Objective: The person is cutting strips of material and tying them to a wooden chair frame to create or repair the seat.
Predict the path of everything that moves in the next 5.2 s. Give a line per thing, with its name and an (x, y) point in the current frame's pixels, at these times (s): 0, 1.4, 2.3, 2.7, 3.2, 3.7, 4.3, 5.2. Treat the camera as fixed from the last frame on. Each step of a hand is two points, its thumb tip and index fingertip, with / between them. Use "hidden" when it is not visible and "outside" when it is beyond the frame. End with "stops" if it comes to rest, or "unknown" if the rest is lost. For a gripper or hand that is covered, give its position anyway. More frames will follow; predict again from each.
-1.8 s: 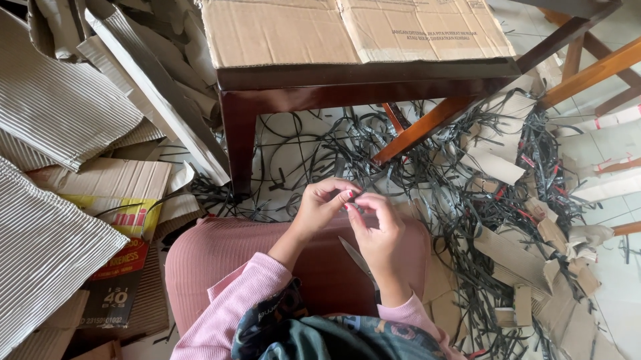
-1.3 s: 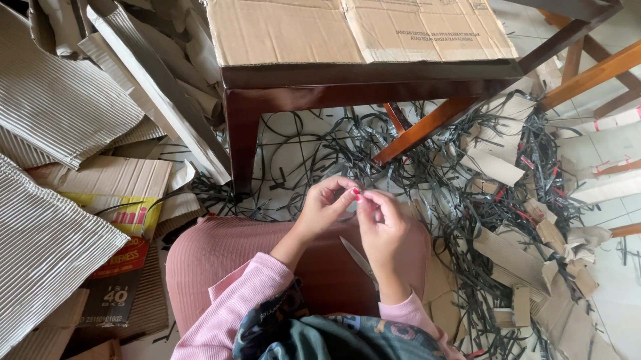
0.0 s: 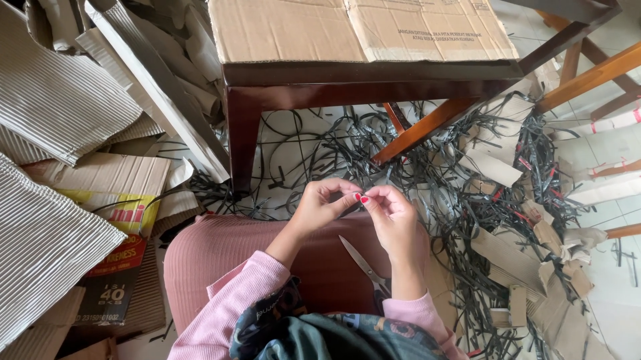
gray plastic strip bundle: (361, 198) (350, 187) (344, 185) (348, 177) (350, 189) (359, 191) (350, 203) (355, 195)
left hand: (364, 196)/(363, 189) (354, 183)/(356, 184) (334, 174)/(338, 175) (322, 161)/(327, 166) (326, 165)/(329, 179) (317, 165)/(322, 176) (335, 214)/(313, 219) (347, 192)/(340, 206)
right hand: (363, 195)/(366, 194) (354, 189)/(353, 180) (370, 189)/(372, 189) (399, 186)/(396, 184) (372, 207)/(390, 218) (439, 172)/(432, 184) (442, 162)/(433, 180) (353, 190)/(357, 183)

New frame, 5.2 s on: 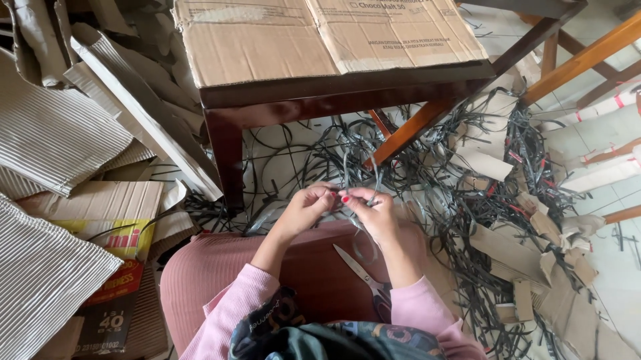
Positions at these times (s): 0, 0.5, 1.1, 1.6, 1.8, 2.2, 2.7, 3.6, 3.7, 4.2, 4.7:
gray plastic strip bundle: (343, 200) (332, 204) (343, 195) (346, 194) (337, 202) (345, 201) (356, 187) (375, 213) (359, 217) (375, 226) (347, 248)
left hand: (334, 198)/(329, 212) (317, 175)/(319, 196) (293, 164)/(299, 177) (346, 202)/(346, 197) (336, 188)/(338, 186) (312, 176)/(316, 180) (294, 195)/(294, 192) (229, 192)/(236, 199) (225, 193)/(229, 199) (319, 239)/(314, 255) (356, 261)/(374, 243)
right hand: (340, 195)/(344, 188) (333, 201)/(338, 183) (368, 182)/(365, 182) (344, 187)/(346, 183) (336, 218)/(345, 216) (415, 164)/(407, 183) (426, 169)/(427, 178) (543, 200)/(533, 213) (494, 208)/(483, 204) (473, 185)/(456, 175) (382, 209)/(383, 207)

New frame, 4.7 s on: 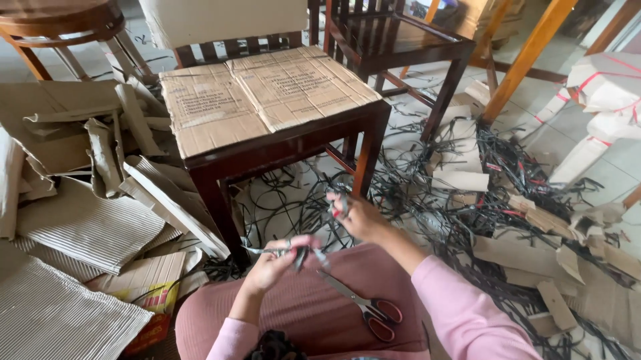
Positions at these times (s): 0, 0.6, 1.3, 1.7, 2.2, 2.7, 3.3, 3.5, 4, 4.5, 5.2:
gray plastic strip bundle: (303, 250) (294, 212) (299, 233) (267, 221) (272, 233) (275, 229) (270, 230) (264, 219) (284, 203) (269, 217) (260, 231)
long gray plastic strip: hidden hidden (351, 105) (344, 193) (301, 206) (332, 189) (340, 136) (337, 140) (342, 151) (333, 177) (326, 180)
left hand: (301, 250)/(314, 236) (277, 211)/(282, 221) (313, 243)/(302, 243) (243, 212)/(262, 208) (264, 225)/(283, 224) (267, 215)/(279, 212) (282, 231)/(281, 228) (283, 201)/(289, 195) (284, 192)/(285, 192) (266, 201)/(270, 208) (248, 211)/(249, 213)
right hand: (330, 219)/(335, 219) (347, 172)/(350, 178) (355, 68)/(354, 82) (345, 212)/(356, 186) (294, 225)/(278, 192) (311, 185)/(313, 180) (330, 126)/(341, 138) (316, 143)/(320, 149) (336, 123)/(346, 146) (322, 193)/(332, 194) (320, 200)/(316, 186)

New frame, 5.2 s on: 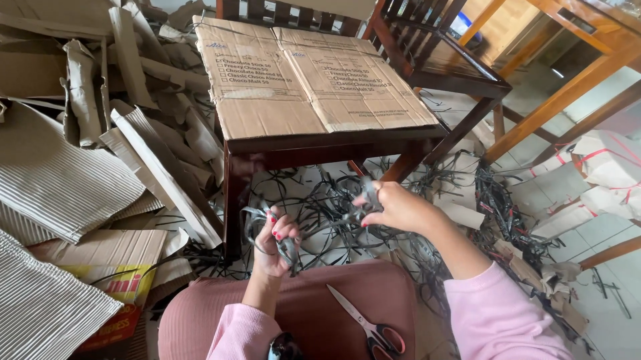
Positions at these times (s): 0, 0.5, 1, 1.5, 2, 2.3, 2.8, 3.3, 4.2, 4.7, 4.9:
gray plastic strip bundle: (281, 240) (319, 261) (307, 243) (305, 240) (305, 241) (314, 250) (326, 236) (307, 228) (327, 224) (331, 227) (322, 230)
long gray plastic strip: (367, 200) (431, 41) (331, 63) (320, 73) (315, 92) stops
left hand: (270, 213)/(273, 217) (337, 264)/(336, 261) (323, 240)/(323, 239) (315, 240)/(319, 237) (316, 237)/(320, 234) (329, 248)/(319, 240) (322, 242)/(323, 228) (289, 219)/(302, 216) (303, 225)/(305, 219) (319, 232)/(314, 207) (303, 228)/(312, 234)
right hand: (363, 224)/(359, 206) (424, 41)/(429, 47) (332, 82)/(338, 66) (329, 101)/(368, 96) (358, 33)/(366, 12) (336, 212)/(335, 202) (355, 219)/(350, 215) (387, 213)/(379, 193) (354, 217)/(356, 216) (342, 232)/(343, 233) (339, 239)/(339, 232)

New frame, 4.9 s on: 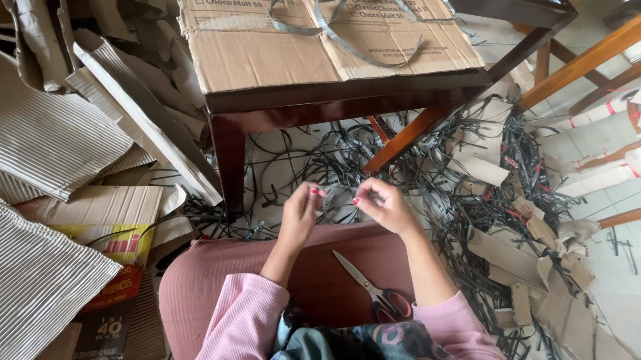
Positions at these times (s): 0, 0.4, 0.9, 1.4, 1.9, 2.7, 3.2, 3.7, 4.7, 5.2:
gray plastic strip bundle: (335, 192) (318, 190) (327, 193) (319, 191) (347, 198) (333, 193) (336, 198) (338, 202) (353, 187) (326, 185)
left hand: (314, 190)/(324, 196) (300, 181)/(311, 188) (322, 188)/(329, 190) (288, 175)/(299, 179) (333, 213)/(329, 214) (310, 175)/(320, 190) (334, 201)/(317, 191) (323, 202)/(326, 199) (345, 207)/(336, 220) (272, 176)/(284, 185)
right hand: (354, 202)/(355, 195) (357, 209)/(351, 181) (333, 196)/(330, 189) (350, 184)/(346, 181) (392, 163)/(388, 167) (360, 192)/(359, 189) (372, 178)/(370, 186) (354, 209)/(364, 194) (393, 159)/(398, 161) (410, 173)/(409, 176)

